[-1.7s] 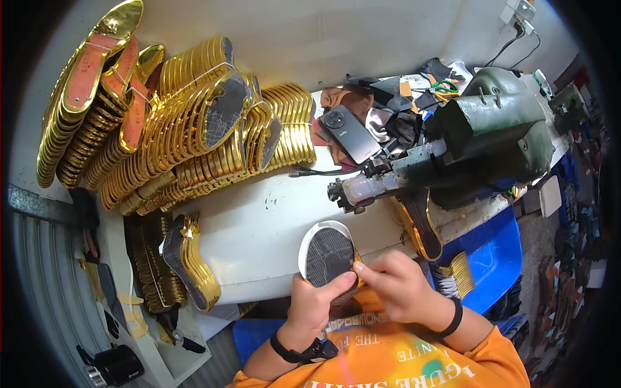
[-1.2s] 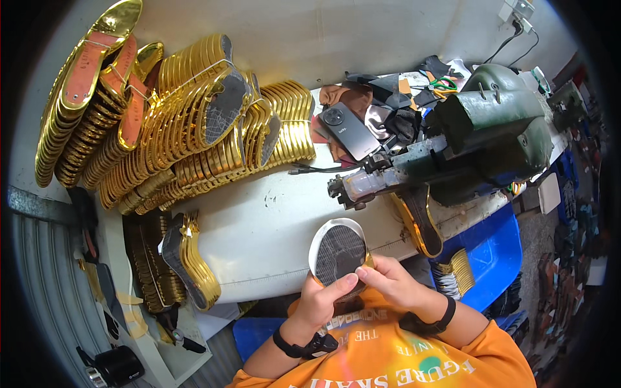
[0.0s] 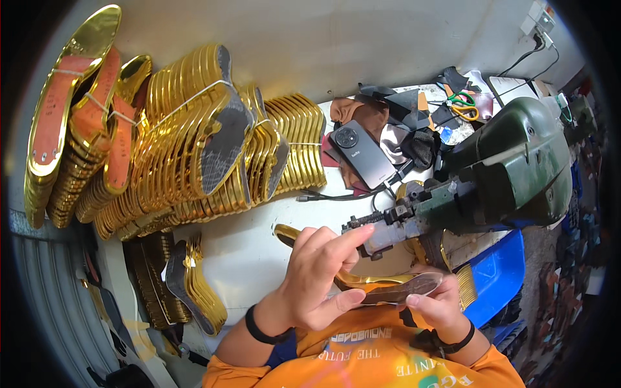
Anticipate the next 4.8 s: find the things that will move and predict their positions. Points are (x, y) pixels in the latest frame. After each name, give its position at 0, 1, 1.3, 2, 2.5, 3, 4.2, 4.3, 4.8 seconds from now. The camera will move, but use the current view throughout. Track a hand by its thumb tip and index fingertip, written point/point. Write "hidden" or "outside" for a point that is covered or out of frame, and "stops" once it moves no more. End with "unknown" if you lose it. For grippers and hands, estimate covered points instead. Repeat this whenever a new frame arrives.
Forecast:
gold-edged grey insole: (357, 284) (376, 214) (371, 214) (345, 212) (344, 229) (368, 255) (366, 305) (364, 309) (385, 332)
left hand: (368, 292)/(361, 221) (383, 244)/(394, 194) (376, 236)/(378, 199) (343, 211)/(336, 205) (335, 231)/(325, 234) (363, 263)/(348, 277) (367, 302)/(371, 305) (367, 306)/(371, 307) (379, 325)/(359, 280)
right hand: (408, 304)/(401, 287) (398, 297)/(388, 295) (393, 285)/(384, 282) (386, 246)/(384, 265) (389, 238)/(384, 261) (390, 254)/(394, 274) (402, 278)/(388, 291) (398, 280)/(384, 292) (391, 321)/(398, 313)

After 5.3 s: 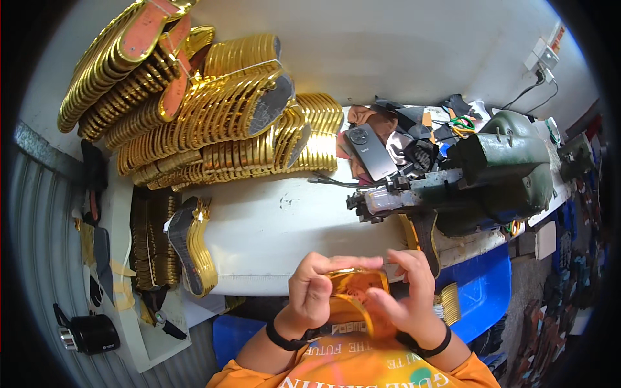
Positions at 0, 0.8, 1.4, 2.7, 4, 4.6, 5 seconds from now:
gold-edged grey insole: (355, 303) (321, 305) (270, 238) (276, 242) stops
gold-edged grey insole: (182, 243) (182, 243) (182, 243) (368, 295) (357, 292) (352, 288) (352, 275)
left hand: (320, 278)/(346, 264) (298, 268)/(291, 258) (277, 266)/(251, 250) (379, 325)/(379, 286) (368, 312)/(376, 275) (373, 308)/(375, 265) (362, 289)/(366, 255)
right hand: (367, 292)/(382, 269) (328, 298)/(352, 297) (371, 277)/(364, 270) (402, 276)/(386, 264) (402, 277)/(398, 276) (389, 293)/(391, 276) (388, 290)/(377, 269)

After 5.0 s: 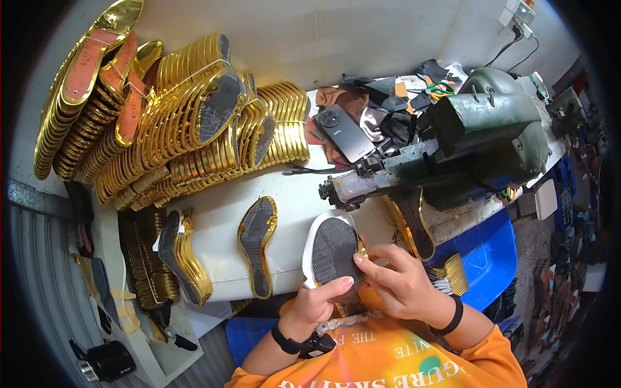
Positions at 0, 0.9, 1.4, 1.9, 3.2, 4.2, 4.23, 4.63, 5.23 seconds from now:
gold-edged grey insole: (336, 267) (340, 267) (332, 261) (336, 271) (327, 217) (339, 203) (340, 204) (337, 203) (325, 189)
left hand: (348, 281)/(349, 244) (369, 286)/(362, 256) (338, 259)/(320, 227) (367, 318)/(362, 260) (298, 229)/(283, 197) (354, 199)/(374, 154) (354, 198)/(373, 155) (352, 195)/(360, 158) (332, 172)/(329, 163)
right hand: (377, 278)/(359, 258) (369, 286)/(375, 267) (348, 293)/(361, 296) (346, 300)/(372, 291) (389, 250)/(380, 236) (373, 251)/(362, 236) (371, 253)/(359, 238) (370, 250)/(358, 236) (359, 218)/(358, 230)

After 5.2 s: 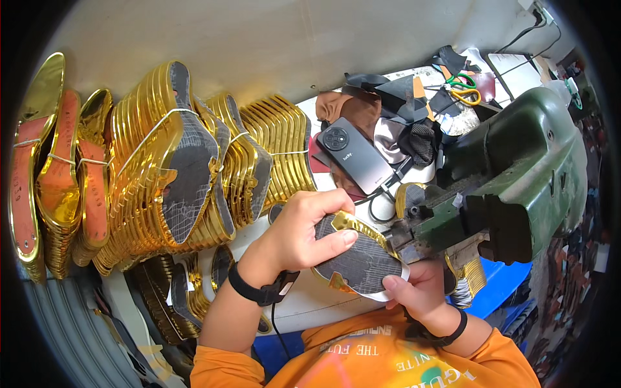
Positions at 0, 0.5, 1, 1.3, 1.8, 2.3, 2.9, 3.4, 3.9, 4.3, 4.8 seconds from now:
gold-edged grey insole: (342, 247) (334, 257) (350, 283) (367, 280) (366, 274) (365, 271) (366, 336) (376, 361) (375, 373) (375, 361) (370, 363)
left hand: (350, 239)/(345, 222) (332, 244)/(323, 243) (342, 279)/(326, 292) (359, 282)/(357, 289) (365, 272)/(368, 288) (360, 262)/(362, 281) (369, 350)/(351, 314) (365, 381)/(362, 319) (379, 379)/(391, 329) (378, 370)/(390, 327) (377, 372)/(384, 323)
right hand: (382, 279)/(381, 290) (385, 260)/(381, 282) (382, 282)/(386, 297) (389, 286)/(399, 296) (393, 264)/(396, 280) (395, 253)/(395, 275) (382, 349)/(391, 344) (390, 369)/(396, 359) (392, 359)/(402, 353) (404, 341)/(406, 339) (398, 342)/(400, 340)

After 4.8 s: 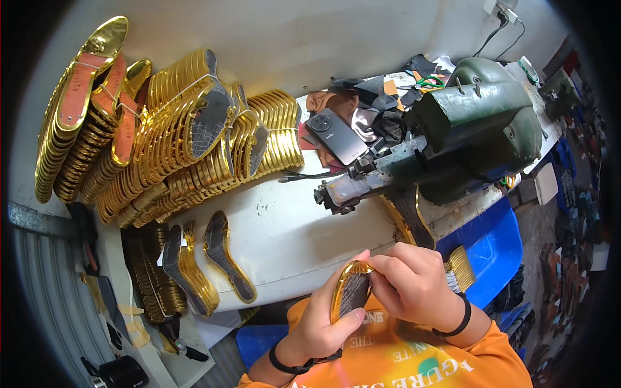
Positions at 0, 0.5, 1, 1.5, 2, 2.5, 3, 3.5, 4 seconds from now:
gold-edged grey insole: (350, 297) (352, 296) (339, 301) (330, 283) (333, 273) (328, 242) (334, 226) (341, 228) (344, 224)
left hand: (360, 311)/(362, 254) (361, 310)/(365, 262) (321, 317)/(359, 274) (320, 296)/(338, 251) (311, 273)/(336, 235) (317, 252)/(318, 233) (324, 226)/(321, 231) (333, 233)/(329, 234) (340, 226)/(336, 228)
right hand: (376, 272)/(377, 264) (375, 282)/(377, 275) (368, 299)/(360, 311) (357, 293)/(353, 290) (332, 310)/(346, 289) (360, 235)/(349, 249) (352, 239)/(349, 248) (360, 239)/(362, 252) (365, 228)/(372, 244)

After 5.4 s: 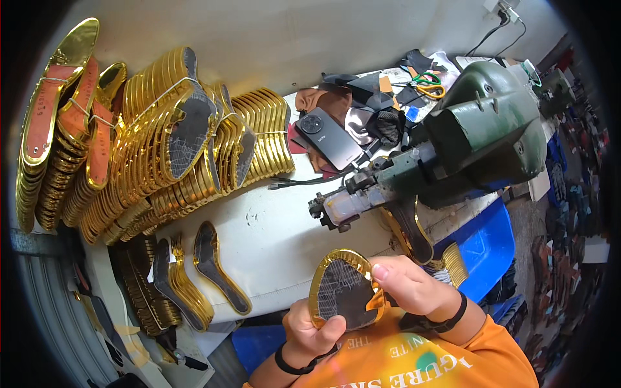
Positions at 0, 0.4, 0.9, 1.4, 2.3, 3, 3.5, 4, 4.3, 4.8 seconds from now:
gold-edged grey insole: (345, 299) (358, 302) (357, 305) (366, 297) (380, 303) (338, 334) (284, 319) (244, 293) (232, 273) (263, 282)
left hand: (341, 316)/(344, 303) (356, 318)/(357, 309) (354, 322)/(353, 303) (359, 320)/(338, 279) (350, 307)/(350, 274) (324, 326)/(286, 289) (264, 298)/(257, 281) (246, 338)/(270, 299) (259, 296)/(227, 288) (282, 302)/(260, 300)
right hand: (374, 267)/(354, 288) (380, 270)/(369, 287) (385, 288)/(359, 292) (369, 309)/(378, 302) (359, 310)/(367, 300) (347, 328)/(364, 325) (292, 314)/(309, 319) (242, 273)/(250, 271) (243, 256)/(234, 269) (279, 256)/(266, 273)

